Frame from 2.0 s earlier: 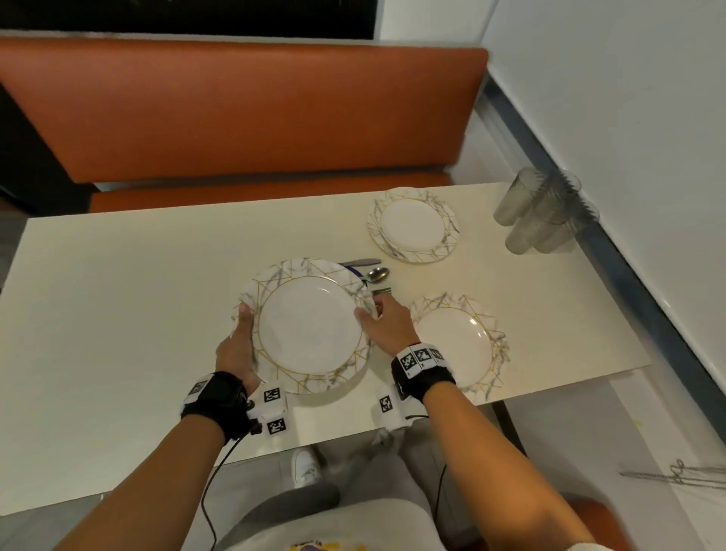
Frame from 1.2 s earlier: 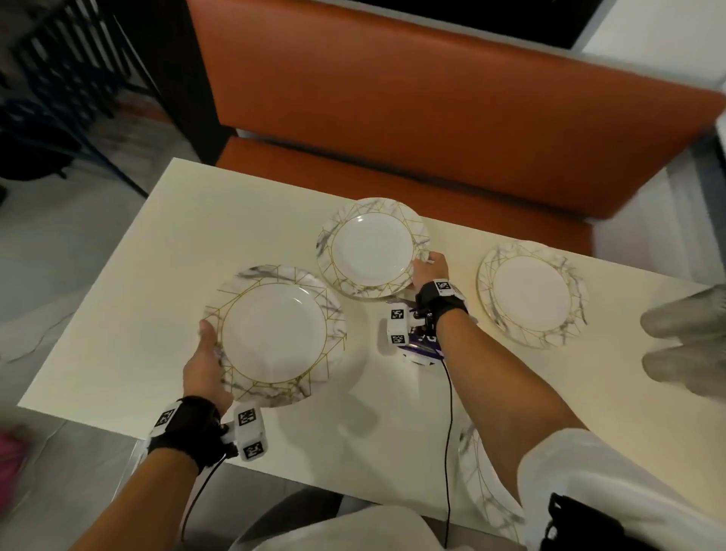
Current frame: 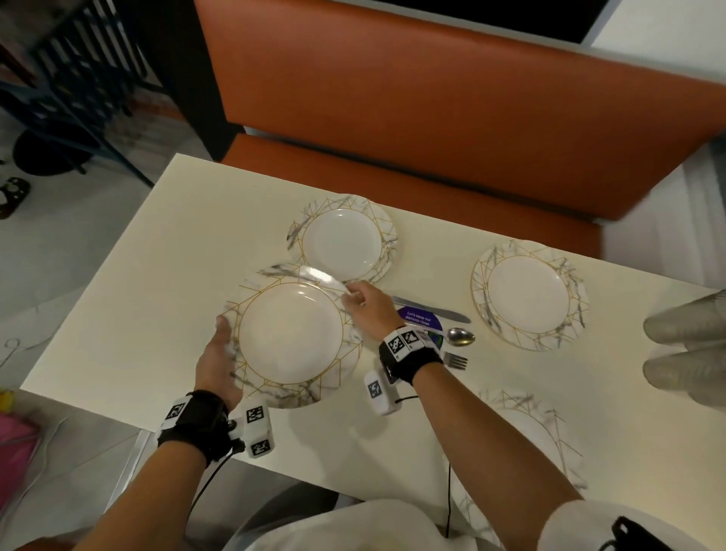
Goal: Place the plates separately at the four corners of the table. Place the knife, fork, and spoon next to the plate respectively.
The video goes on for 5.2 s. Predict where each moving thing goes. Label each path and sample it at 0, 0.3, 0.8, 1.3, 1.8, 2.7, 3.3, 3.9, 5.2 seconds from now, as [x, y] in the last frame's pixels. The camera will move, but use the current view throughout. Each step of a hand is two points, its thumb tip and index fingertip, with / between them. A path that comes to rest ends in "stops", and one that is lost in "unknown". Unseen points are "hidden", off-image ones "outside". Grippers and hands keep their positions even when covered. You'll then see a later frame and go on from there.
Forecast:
white marbled plate: [290, 334] [291, 365] [279, 390] [277, 394] [283, 394] stops
bunch of table knives: [431, 309] [431, 309] [431, 309] [431, 309] [431, 309] [425, 307] [425, 299] [390, 296] [325, 356]
left hand: [224, 314]/[248, 325] [238, 353]/[244, 354] [225, 376]/[231, 358] [222, 361]/[227, 345] [323, 326]/[335, 323] [407, 303]/[410, 301] [407, 299]/[412, 299] [384, 317]/[388, 317] [321, 377]/[323, 379]
right hand: [343, 296]/[347, 289] [346, 349]/[353, 333] [341, 389]/[348, 378] [353, 391]/[358, 377] [424, 350]/[422, 340] [444, 315]/[446, 309] [459, 302]/[452, 296] [417, 281]/[418, 276] [373, 412]/[389, 395]

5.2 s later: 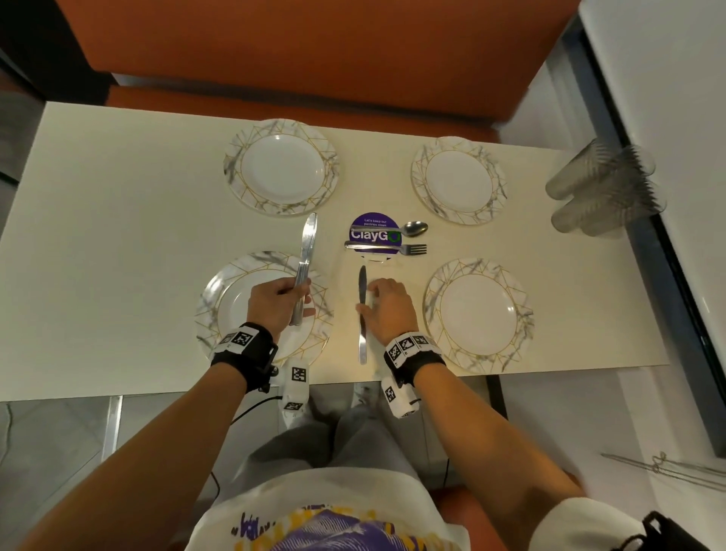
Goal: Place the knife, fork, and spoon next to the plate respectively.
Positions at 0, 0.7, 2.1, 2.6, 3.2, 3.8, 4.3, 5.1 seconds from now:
bunch of table knives: [305, 265] [305, 266] [486, 263] [491, 268] [490, 269] [490, 272] [486, 266] [348, 237]
silver table knife: [362, 314] [342, 324] [351, 325] stops
silver table knife: hidden hidden [527, 267] [547, 314] [544, 319] stops
left hand: [306, 286]/[309, 288] [304, 290]/[307, 288] [479, 286]/[483, 282] [483, 291]/[486, 287] [482, 292]/[488, 287] [478, 288]/[488, 287] [462, 282]/[475, 282] [337, 210]/[335, 210]
right hand: [360, 307]/[369, 290] [342, 347]/[340, 303] [522, 265]/[526, 259] [542, 311]/[544, 308] [546, 320]/[539, 295] [547, 314]/[541, 290] [514, 228]/[508, 230] [369, 263]/[367, 256]

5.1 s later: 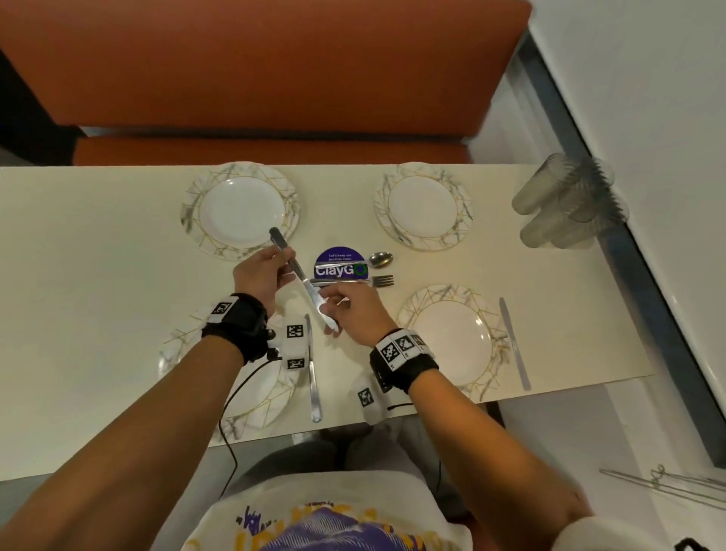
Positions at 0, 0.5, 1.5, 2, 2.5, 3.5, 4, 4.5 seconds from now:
bunch of table knives: [304, 281] [330, 287] hidden hidden hidden hidden hidden hidden
silver table knife: hidden hidden [442, 253] [452, 246] [448, 247] [339, 236] [189, 224] [164, 213]
left hand: [291, 254]/[291, 254] [327, 278]/[333, 266] [370, 201]/[374, 192] [369, 200]/[362, 196] [366, 201]/[362, 197] [327, 224]/[329, 229] [189, 220]/[189, 215] [163, 215]/[162, 210]
right hand: [327, 306]/[325, 298] [337, 308]/[339, 299] [442, 259]/[443, 256] [453, 252]/[454, 250] [449, 253]/[450, 250] [337, 246]/[341, 242] [228, 264]/[226, 261] [264, 267]/[258, 265]

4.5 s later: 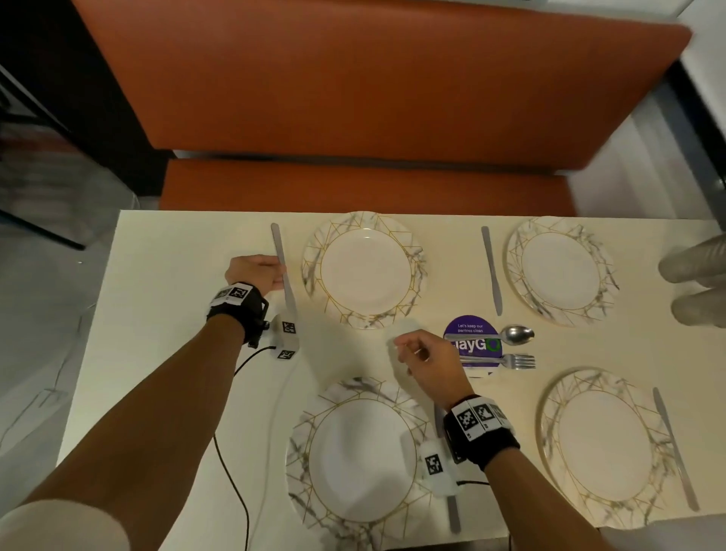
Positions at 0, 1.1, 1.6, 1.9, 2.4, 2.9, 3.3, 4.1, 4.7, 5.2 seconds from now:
bunch of spoons: [495, 336] [495, 336] [489, 334] [488, 333] [491, 323] [492, 327] [471, 359] [413, 417] [416, 416] [456, 416]
left hand: [284, 273]/[282, 266] [286, 261]/[284, 265] [397, 302]/[394, 302] [477, 329]/[476, 332] [509, 324]/[503, 322] [530, 335]/[529, 332] [512, 388]/[503, 380] [442, 445]/[434, 438] [446, 445]/[440, 441] [490, 453]/[481, 449]
right hand: [402, 347]/[396, 344] [410, 355]/[403, 353] [496, 342]/[494, 334] [528, 333]/[536, 329] [538, 315]/[538, 318] [541, 296]/[542, 289] [502, 360]/[508, 361] [463, 451]/[477, 441] [461, 455]/[476, 437] [493, 433]/[488, 426]

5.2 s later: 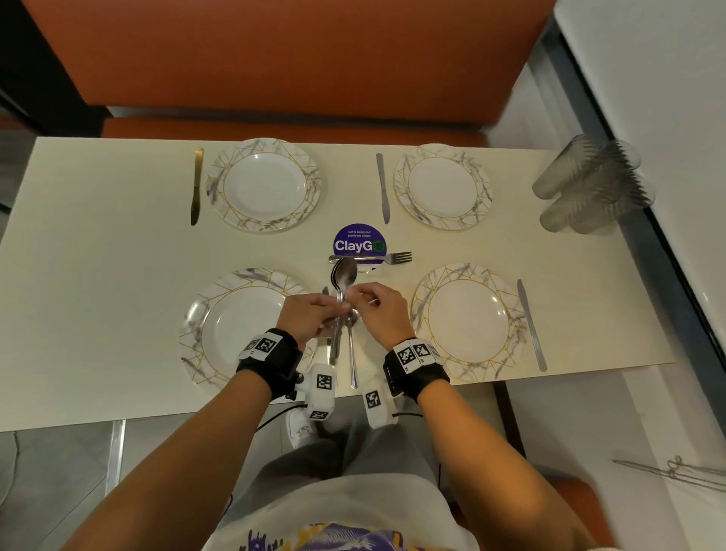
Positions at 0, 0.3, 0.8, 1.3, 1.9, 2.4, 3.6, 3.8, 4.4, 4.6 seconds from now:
bunch of spoons: [340, 301] [394, 294] [485, 290] [499, 291] [495, 292] [484, 285] [363, 231] [376, 220] hidden hidden
silver spoon: hidden hidden [538, 298] [550, 319] stops
left hand: [347, 307]/[344, 307] [404, 303]/[396, 300] [496, 294]/[486, 295] [510, 295]/[503, 295] [506, 295]/[498, 297] [493, 290]/[487, 291] [363, 231]/[364, 225] [375, 216]/[376, 212] [369, 182]/[365, 187] [370, 185]/[366, 188]
right hand: [351, 291]/[352, 292] [395, 284]/[398, 287] [535, 289]/[534, 292] [543, 316]/[545, 316] [544, 316]/[545, 319] [510, 256]/[506, 256] [372, 248]/[370, 245] [375, 228]/[380, 231] [416, 209]/[419, 211] [420, 209]/[423, 211]

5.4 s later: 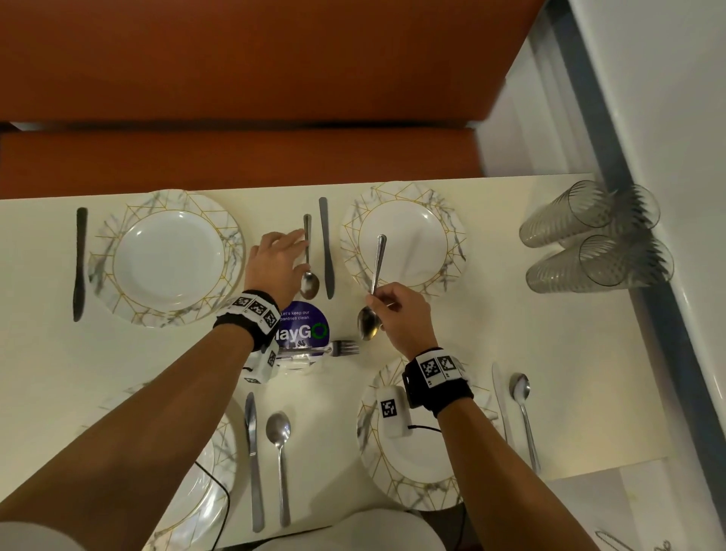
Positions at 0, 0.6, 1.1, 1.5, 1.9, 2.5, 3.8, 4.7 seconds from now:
silver spoon: [374, 290] [381, 292] [333, 289] [216, 320] [57, 321] [52, 274] stops
left hand: [304, 267]/[303, 245] [303, 256]/[300, 239] [292, 275]/[297, 271] [216, 323]/[218, 316] [51, 326]/[59, 314] [43, 277]/[50, 272] [132, 308]/[132, 311] [316, 349]/[322, 343]
right hand: [368, 297]/[373, 301] [375, 299]/[378, 303] [329, 296]/[332, 298] [213, 328]/[219, 328] [87, 349]/[85, 347] [146, 337]/[140, 337] [237, 346]/[228, 345] [349, 343]/[350, 341]

